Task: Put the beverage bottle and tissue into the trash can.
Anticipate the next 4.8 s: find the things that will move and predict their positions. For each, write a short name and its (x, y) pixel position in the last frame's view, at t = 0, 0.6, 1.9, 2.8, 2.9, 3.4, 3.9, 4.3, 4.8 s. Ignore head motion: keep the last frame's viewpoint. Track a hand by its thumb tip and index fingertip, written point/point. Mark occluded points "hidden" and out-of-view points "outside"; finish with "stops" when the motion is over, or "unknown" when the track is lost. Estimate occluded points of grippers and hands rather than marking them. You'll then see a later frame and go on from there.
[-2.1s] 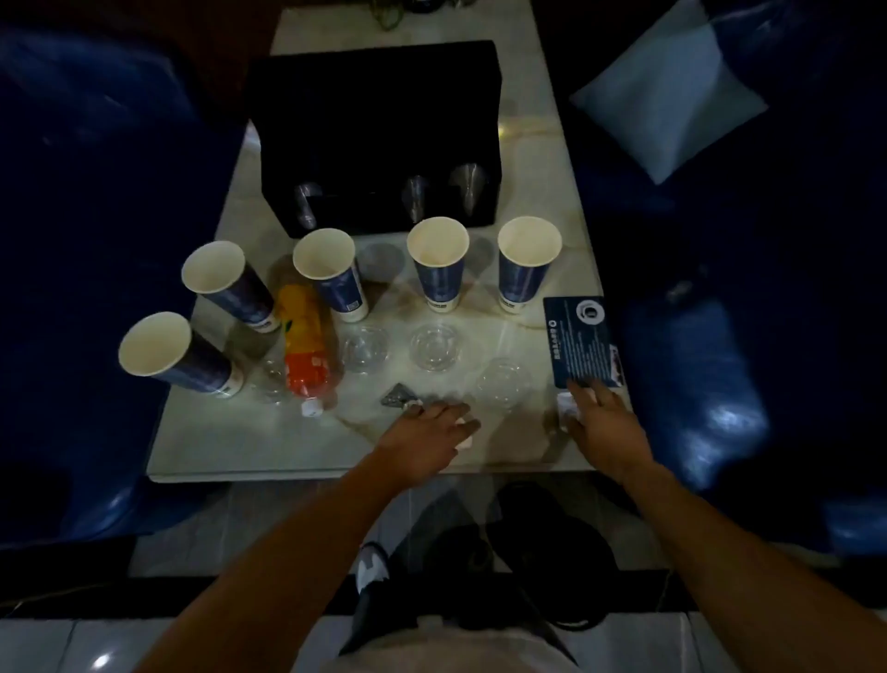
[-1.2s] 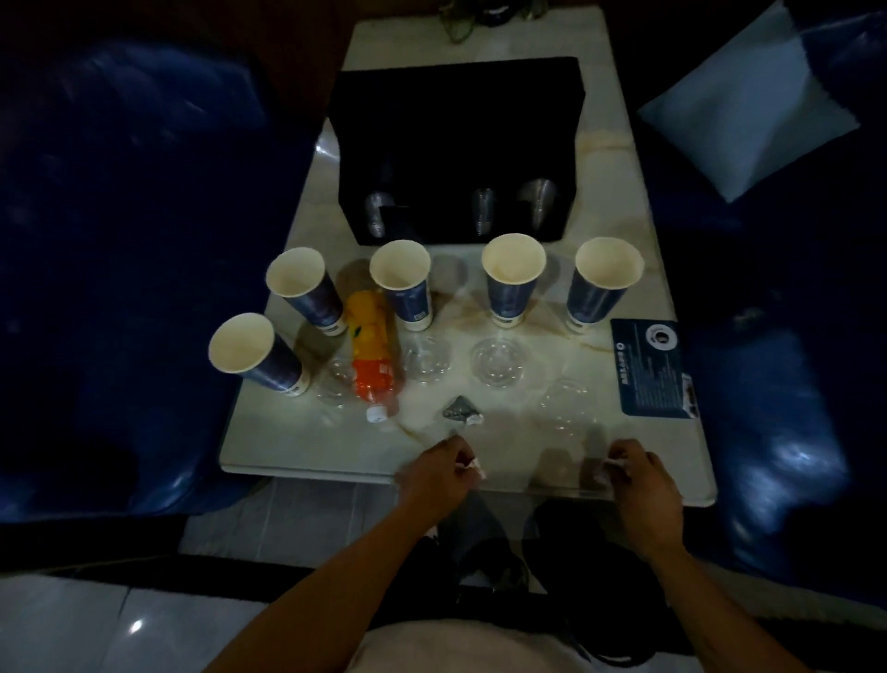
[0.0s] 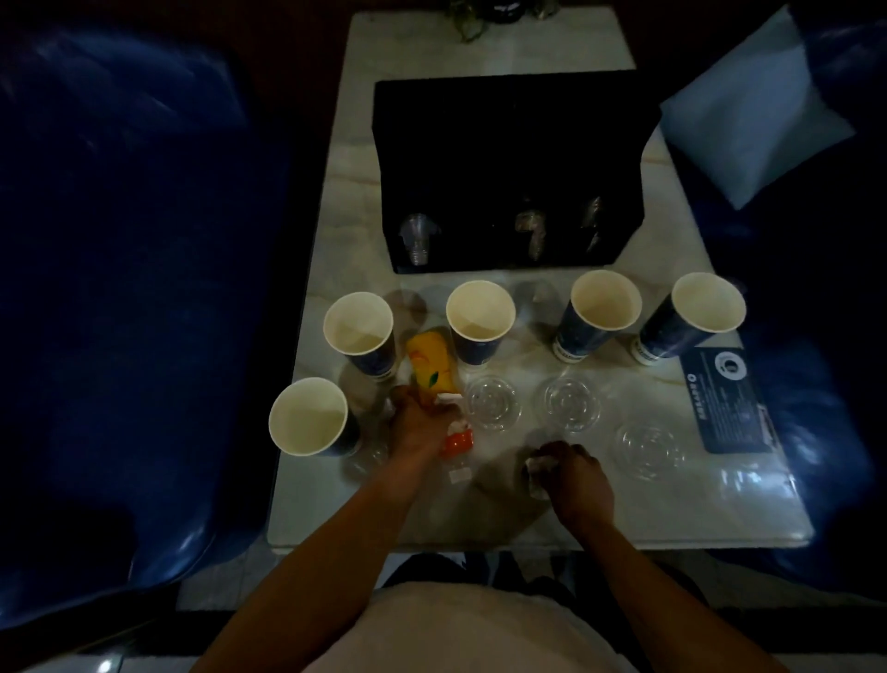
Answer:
orange beverage bottle: (441, 395) (444, 404) (579, 542) (657, 652) (634, 646) (581, 612) (589, 593) (613, 605) (613, 605)
crumpled white tissue: (446, 402) (463, 422) (613, 574) outside outside (645, 626) (642, 609) hidden hidden
folded white tissue: (541, 469) (543, 483) (782, 666) outside outside outside (666, 640) hidden hidden
small dark tea bag: (534, 463) (528, 477) (737, 622) outside outside (665, 670) hidden hidden hidden
left hand: (461, 407)/(425, 397) (467, 401)/(434, 396) (639, 581)/(614, 553) outside outside/(718, 670) (658, 628)/(646, 623) (652, 611)/(633, 586) (658, 608)/(642, 587) (745, 648)/(722, 631)
right hand: (540, 473)/(537, 458) (537, 485)/(545, 472) (769, 658)/(782, 649) outside outside outside (669, 637)/(672, 644) (665, 640)/(664, 642) outside

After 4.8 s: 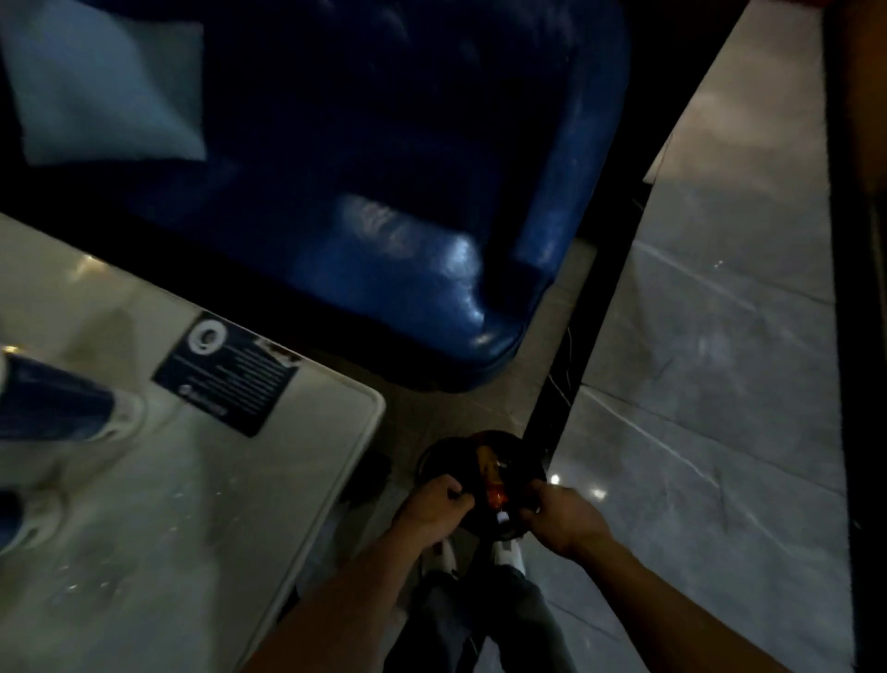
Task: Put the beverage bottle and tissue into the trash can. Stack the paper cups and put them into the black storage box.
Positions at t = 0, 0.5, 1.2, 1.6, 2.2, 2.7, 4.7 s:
left hand: (471, 498)/(462, 496) (437, 537)/(436, 516) outside outside outside outside outside
right hand: (515, 505)/(522, 496) (557, 548)/(545, 515) (416, 626)/(399, 588) outside outside outside unknown

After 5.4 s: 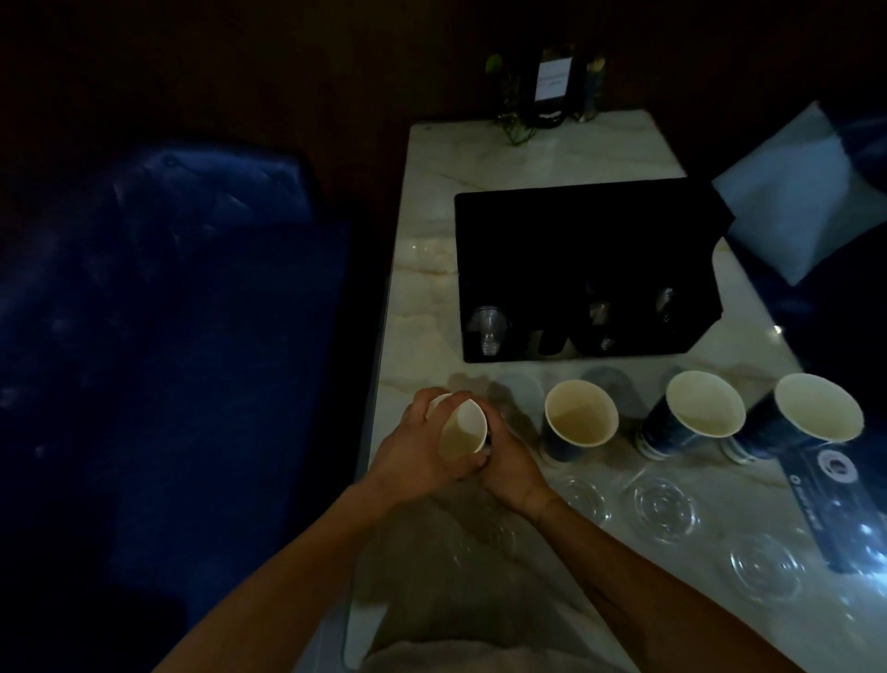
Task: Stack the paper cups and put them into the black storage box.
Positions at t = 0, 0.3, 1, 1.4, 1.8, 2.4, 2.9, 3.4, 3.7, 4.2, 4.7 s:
blue paper cup: (459, 426) (467, 431) (609, 547) (673, 602) (660, 589) (662, 591) hidden hidden hidden hidden hidden
blue paper cup: (466, 437) (474, 443) (619, 561) (690, 621) (689, 613) (702, 624) (731, 618) (734, 623) (722, 615) stops
blue paper cup: (577, 420) (577, 420) (577, 420) (580, 414) (560, 408) (718, 565) (737, 605) (727, 609) stops
blue paper cup: (796, 418) (796, 418) (796, 418) (796, 418) (796, 418) (796, 418) (796, 418) (796, 418) (796, 418) (787, 420) (769, 419)
left hand: (486, 462)/(467, 392) (488, 478)/(480, 395) (587, 448)/(573, 386) (603, 462)/(601, 383) (588, 436)/(569, 364) (785, 636)/(748, 495) outside/(771, 561) outside/(749, 559) (788, 659)/(748, 535) (740, 445)/(753, 380) (702, 448)/(740, 388)
right hand: (463, 455)/(465, 403) (466, 468)/(473, 406) (596, 616)/(641, 519) (666, 667)/(713, 569) (672, 668)/(710, 565) outside/(710, 565) (716, 672)/(748, 565) (720, 672)/(742, 562) outside/(742, 562) (805, 448)/(803, 379) (781, 441)/(787, 369)

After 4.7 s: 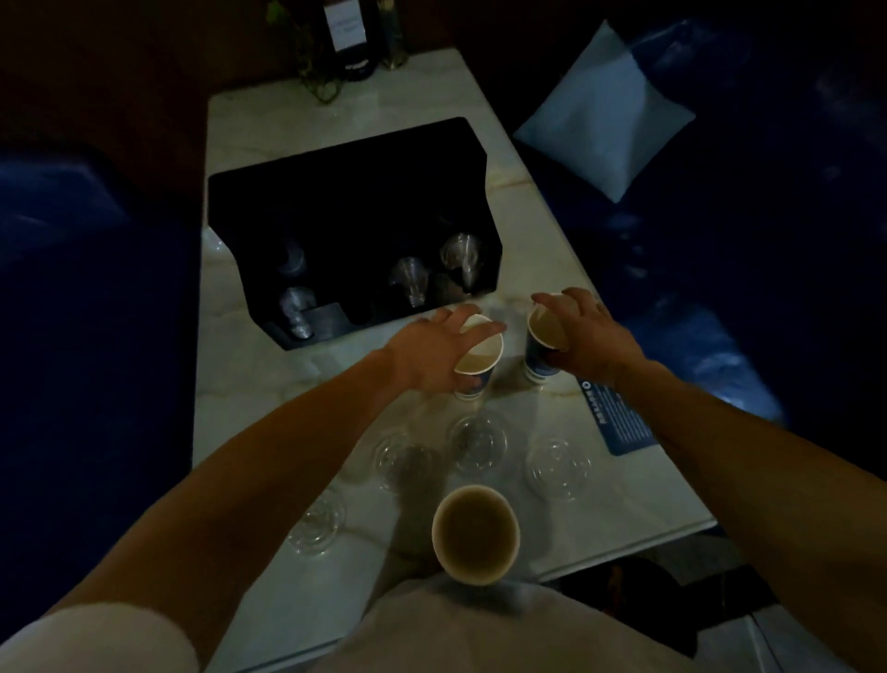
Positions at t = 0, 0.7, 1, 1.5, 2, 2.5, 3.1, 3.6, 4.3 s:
blue paper cup: (475, 354) (443, 383) (434, 428) (449, 493) (476, 511) (476, 513) (471, 515) (458, 522) hidden
blue paper cup: (549, 340) (581, 413) (571, 498) (555, 515) (554, 514) (555, 515) (583, 453) (499, 535) (468, 518)
left hand: (475, 384)/(498, 321) (472, 432)/(442, 344) (447, 488)/(415, 385) (476, 580)/(466, 456) (515, 583)/(495, 480) (526, 595)/(488, 480) (516, 598)/(448, 488) (514, 583)/(443, 491) (503, 579)/(442, 503)
right hand: (544, 360)/(538, 294) (564, 463)/(574, 383) (560, 552)/(558, 468) (552, 579)/(536, 493) (552, 578)/(537, 494) (550, 579)/(538, 495) (576, 557)/(569, 427) (490, 642)/(461, 510) (447, 593)/(439, 497)

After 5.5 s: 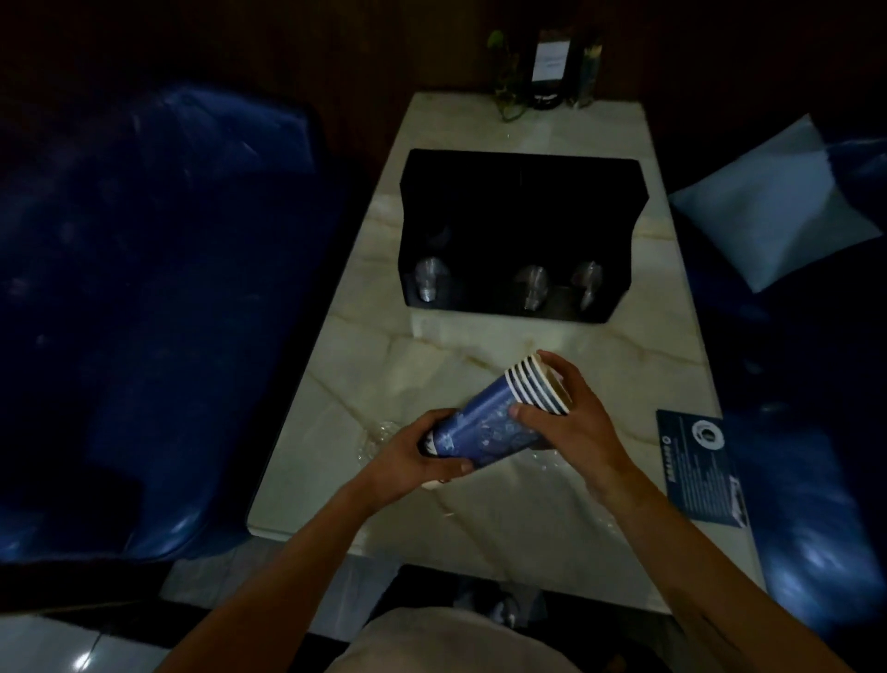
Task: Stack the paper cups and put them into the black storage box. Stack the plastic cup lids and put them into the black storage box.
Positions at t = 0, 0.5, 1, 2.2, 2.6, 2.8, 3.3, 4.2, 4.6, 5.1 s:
blue paper cup: (492, 420) (421, 343) (403, 266) (431, 115) (436, 172) (439, 187) (442, 194) stops
left hand: (470, 464)/(459, 410) (390, 334)/(374, 299) (393, 223)/(395, 206) (439, 108)/(446, 62) (439, 175)/(451, 149) (439, 193)/(447, 170) (437, 201)/(448, 174) (404, 344)/(403, 326) (385, 458)/(396, 414) (395, 481)/(395, 430)
right hand: (509, 405)/(536, 352) (452, 364)/(454, 340) (407, 295)/(433, 281) (475, 167)/(490, 145) (477, 168)/(490, 145) (477, 167)/(490, 145) (476, 169)/(490, 147) (455, 355)/(457, 336) (446, 447)/(446, 399) (459, 474)/(448, 427)

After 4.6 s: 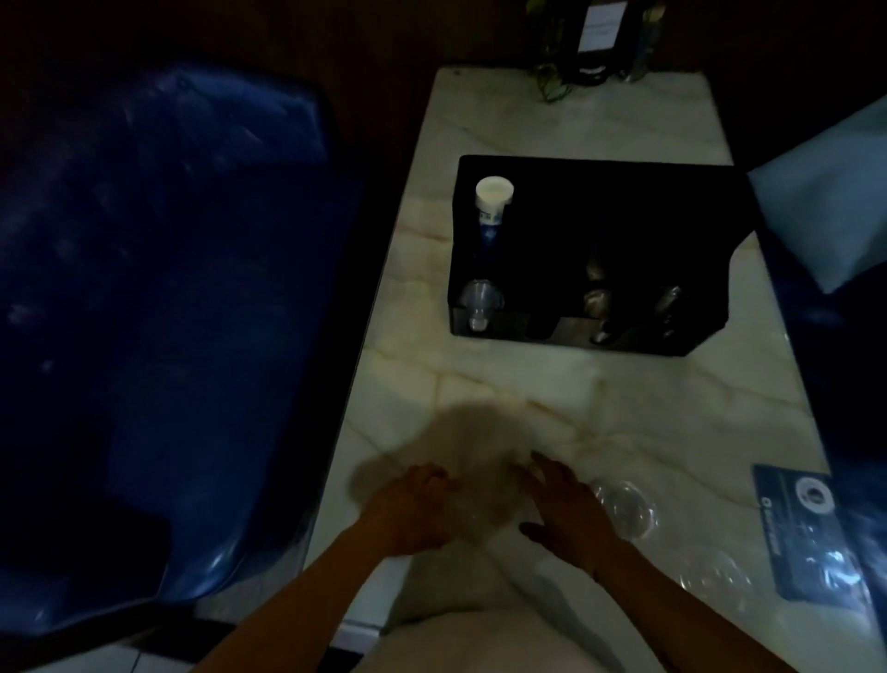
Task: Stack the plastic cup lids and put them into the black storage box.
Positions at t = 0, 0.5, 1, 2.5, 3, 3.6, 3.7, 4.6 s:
clear plastic cup lid: hidden (437, 529) (484, 537) (633, 513) (630, 516) (592, 499) (593, 500) (650, 511)
clear plastic cup lid: (539, 497) (544, 515) (572, 553) (653, 515) (650, 516) (614, 500) (615, 502) (675, 514)
clear plastic cup lid: (622, 509) (622, 509) (622, 509) (631, 514) (628, 517) (590, 499) (590, 500) (647, 511)
clear plastic cup lid: (715, 581) (715, 581) (715, 581) (709, 569) (711, 575) (633, 510) (632, 512) (649, 511)
left hand: (449, 539)/(455, 479) (461, 562)/(455, 498) (500, 566)/(491, 495) (630, 554)/(648, 495) (632, 557)/(646, 496) (606, 532)/(599, 466) (609, 534)/(599, 467) (656, 552)/(655, 487)
right hand: (519, 526)/(513, 463) (534, 554)/(517, 496) (554, 580)/(552, 512) (689, 600)/(713, 542) (678, 610)/(697, 551) (620, 544)/(629, 478) (619, 553)/(638, 476) (671, 598)/(709, 521)

